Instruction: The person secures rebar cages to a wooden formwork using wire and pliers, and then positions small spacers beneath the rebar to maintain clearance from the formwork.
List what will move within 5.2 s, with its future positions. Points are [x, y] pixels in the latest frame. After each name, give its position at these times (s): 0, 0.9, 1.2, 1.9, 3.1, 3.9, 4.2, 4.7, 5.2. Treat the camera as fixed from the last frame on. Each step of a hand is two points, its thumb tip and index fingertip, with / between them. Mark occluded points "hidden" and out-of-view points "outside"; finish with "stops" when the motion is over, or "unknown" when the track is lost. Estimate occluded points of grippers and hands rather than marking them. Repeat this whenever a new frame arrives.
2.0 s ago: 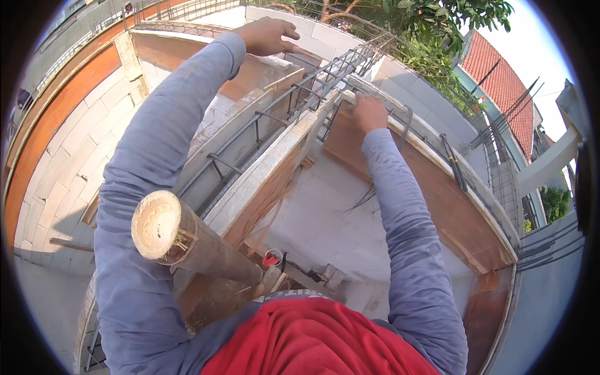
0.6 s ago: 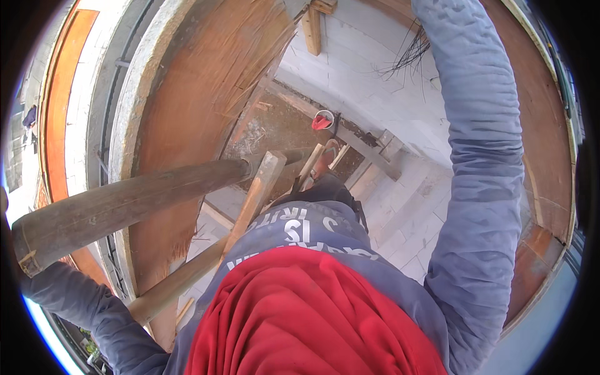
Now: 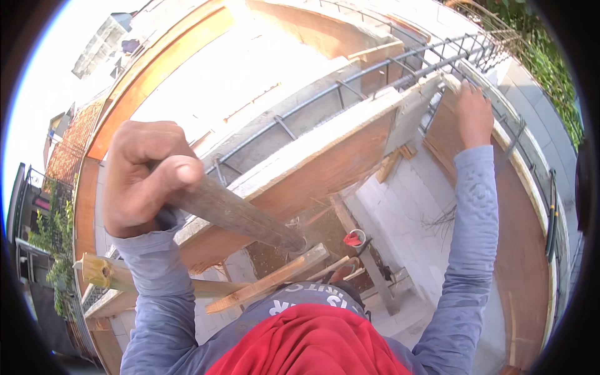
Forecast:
grey cement board piece: hidden [99, 280] [99, 280] [114, 258] [108, 281] [90, 232] [111, 201] [413, 26] [459, 11]
left hand: [192, 167]/[175, 186] [216, 307]/[207, 297] [147, 310]/[141, 309] [90, 239]/[96, 248] [88, 269]/[99, 274] [54, 223]/[69, 225] unknown
right hand: [457, 93]/[464, 85] [198, 185]/[213, 142] [209, 149]/[219, 125] [204, 154]/[215, 132] [201, 178]/[219, 138] [187, 192]/[211, 158] [178, 215]/[191, 146] [373, 112]/[480, 85] [501, 43]/[506, 29]

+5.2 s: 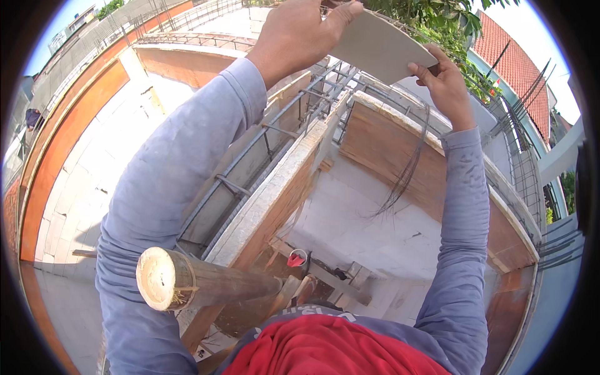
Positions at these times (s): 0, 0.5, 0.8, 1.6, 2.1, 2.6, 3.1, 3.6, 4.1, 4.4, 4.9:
grey cement board piece: [377, 45] [386, 65] [383, 62] [376, 60] [383, 60] [379, 69] [383, 71] [373, 69] [368, 71] [362, 75] [366, 77]
left hand: [354, 11]/[336, 5] [345, 113]/[341, 95] [326, 45]/[321, 32] [348, 102]/[357, 95] [343, 99]/[359, 92] [343, 98]/[356, 94] [348, 90]/[354, 80] [342, 97]/[344, 82] [349, 100]/[354, 90] [339, 76]/[331, 62] [338, 98]/[337, 66]
right hand: [412, 64]/[414, 49] [407, 52]/[407, 43] [400, 44]/[398, 32] [387, 51]/[393, 43] [393, 48]/[401, 39] [388, 56]/[396, 45] [391, 61]/[394, 48] [375, 50]/[378, 39] [360, 42]/[365, 35] [343, 51]/[348, 46] [352, 51]/[355, 44]

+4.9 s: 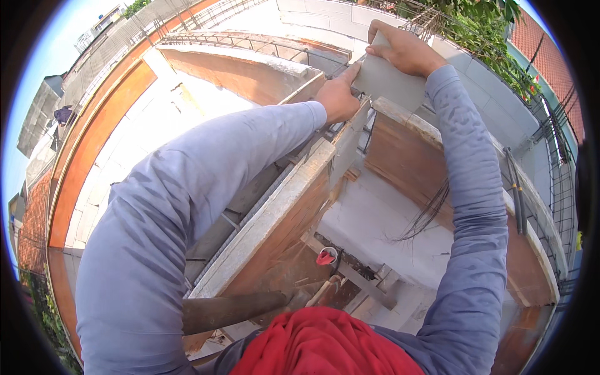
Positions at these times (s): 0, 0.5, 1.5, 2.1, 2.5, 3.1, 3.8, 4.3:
grey cement board piece: [390, 77] [393, 79] [394, 76] [380, 14] [286, 49] [286, 51] [287, 216] [287, 219]
left hand: [357, 103]/[356, 64] [347, 104]/[352, 68] [369, 64]/[363, 60] outside [285, 50]/[271, 36] [286, 61]/[270, 44] [284, 165]/[266, 172] [290, 162]/[268, 177]
right hand: [370, 46]/[374, 36] [373, 51]/[374, 40] [391, 40]/[399, 32] outside [281, 76]/[303, 59] [291, 72]/[317, 61] [294, 210]/[288, 197] [295, 224]/[287, 209]

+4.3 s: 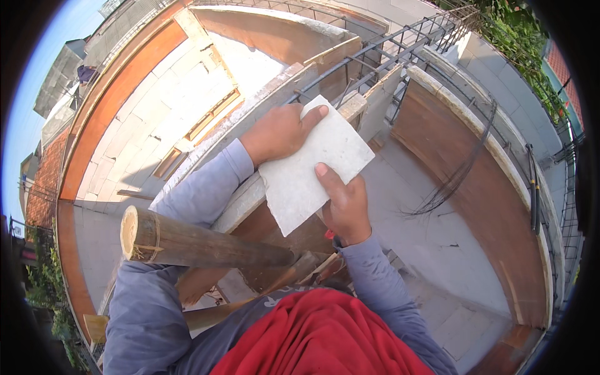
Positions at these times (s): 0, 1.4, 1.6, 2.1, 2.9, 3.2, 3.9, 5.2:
grey cement board piece: [313, 164] [319, 159] [356, 133] [345, 113] [320, 50] [282, 37] [466, 144] [476, 34]
grey cement board piece: hidden hidden hidden hidden hidden hidden [287, 28] outside
left hand: [324, 109]/[299, 124] [320, 106]/[302, 97] [358, 134]/[355, 84] [351, 109]/[342, 83] [316, 47]/[304, 26] [274, 35]/[250, 22] [280, 5]/outside outside
right hand: [322, 166]/[315, 153] [328, 152]/[332, 136] [362, 142]/[373, 119] [354, 118]/[384, 94] [310, 62]/[357, 46] [280, 49]/[322, 35] [472, 140]/[474, 122] [491, 43]/[500, 38]

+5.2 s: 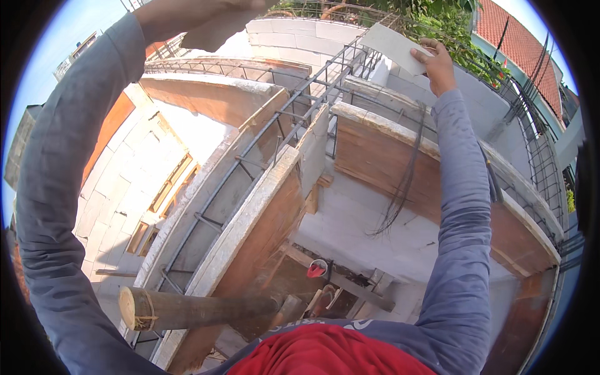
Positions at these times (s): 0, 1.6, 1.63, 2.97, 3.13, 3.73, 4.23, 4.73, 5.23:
grey cement board piece: [396, 48] [372, 77] [373, 78] [362, 82] [361, 93] [365, 94] [353, 100] [348, 97] [345, 101]
grey cement board piece: [220, 28] [313, 123] [316, 119] [372, 155] [381, 149] [385, 145] [386, 144] [382, 147] [388, 147]
left hand: [268, 12]/outside [329, 109]/[325, 103] [339, 100]/[333, 95] [363, 108]/[366, 127] [363, 108]/[367, 125] [367, 107]/[370, 118] [368, 107]/[372, 117] [365, 105]/[366, 120] [369, 108]/[371, 121]
right hand: [412, 51]/[419, 41] [387, 57]/[394, 56] [388, 57]/[396, 55] [370, 59]/[370, 56] [358, 83]/[360, 74] [366, 76]/[366, 76] [361, 94]/[362, 96] stops

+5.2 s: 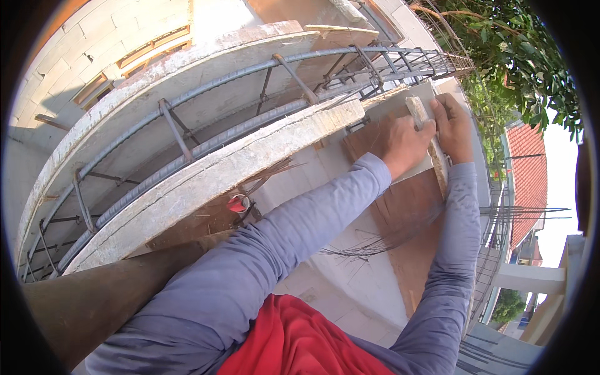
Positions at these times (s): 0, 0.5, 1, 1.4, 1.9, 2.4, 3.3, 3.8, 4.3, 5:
grey cement board piece: [412, 95] [408, 99] [402, 99] [400, 100] [399, 99] [393, 98] [388, 103] stops
grey cement board piece: [415, 168] [407, 167] [352, 168] [349, 162] [354, 159] [347, 154] [344, 167] [342, 161] [344, 162] [350, 158]
long black-handled pliers: [468, 248] [468, 248] [468, 248] [468, 248] [468, 248] [468, 248] [471, 240] [478, 137] [439, 121] [479, 113]
left hand: [433, 124]/[417, 131] [428, 127]/[418, 135] [365, 139]/[362, 124] [362, 111]/[361, 113] [361, 122]/[362, 122] [358, 121]/[355, 122] [354, 143]/[352, 129] [350, 137]/[353, 126] [352, 135]/[352, 127] [363, 115]/[361, 114]
right hand: [432, 102]/[432, 105] [432, 102]/[435, 109] [430, 99]/[429, 98] [428, 86]/[427, 87] [426, 93]/[427, 94] [420, 91]/[422, 93] [471, 246]/[477, 245] [456, 157]/[472, 141] [447, 154]/[450, 134] [496, 132]/[491, 121]

